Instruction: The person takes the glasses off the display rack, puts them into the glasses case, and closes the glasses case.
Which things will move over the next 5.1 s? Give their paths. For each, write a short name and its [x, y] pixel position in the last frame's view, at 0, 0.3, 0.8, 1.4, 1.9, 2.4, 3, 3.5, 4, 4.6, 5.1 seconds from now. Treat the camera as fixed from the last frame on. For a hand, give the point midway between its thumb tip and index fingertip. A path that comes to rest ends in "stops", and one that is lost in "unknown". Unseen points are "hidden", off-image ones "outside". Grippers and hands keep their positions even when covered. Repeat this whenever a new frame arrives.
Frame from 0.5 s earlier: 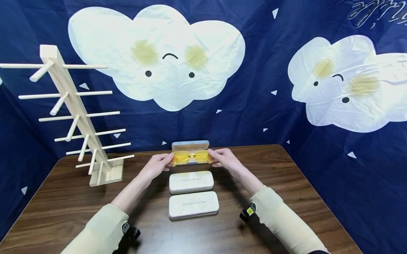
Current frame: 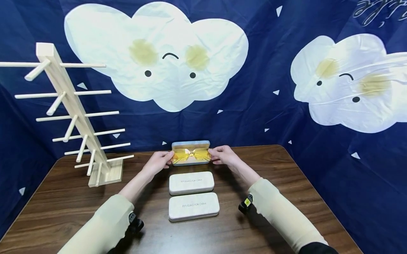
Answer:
right hand: [203, 154] [202, 152] [202, 151] [201, 153] [201, 153] [202, 154] [203, 152] [203, 149] [202, 143] [200, 147] [200, 148]

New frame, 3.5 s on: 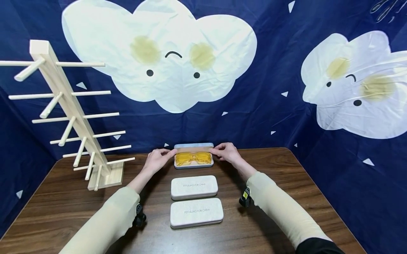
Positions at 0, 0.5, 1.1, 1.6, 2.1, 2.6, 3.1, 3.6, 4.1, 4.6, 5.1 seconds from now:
left hand: [168, 152] [171, 149] [171, 150] [172, 152] [173, 151] [172, 153] [171, 155] [172, 160] [172, 161] [170, 159] [169, 163]
right hand: [206, 151] [205, 145] [204, 149] [204, 150] [203, 153] [203, 154] [203, 155] [203, 161] stops

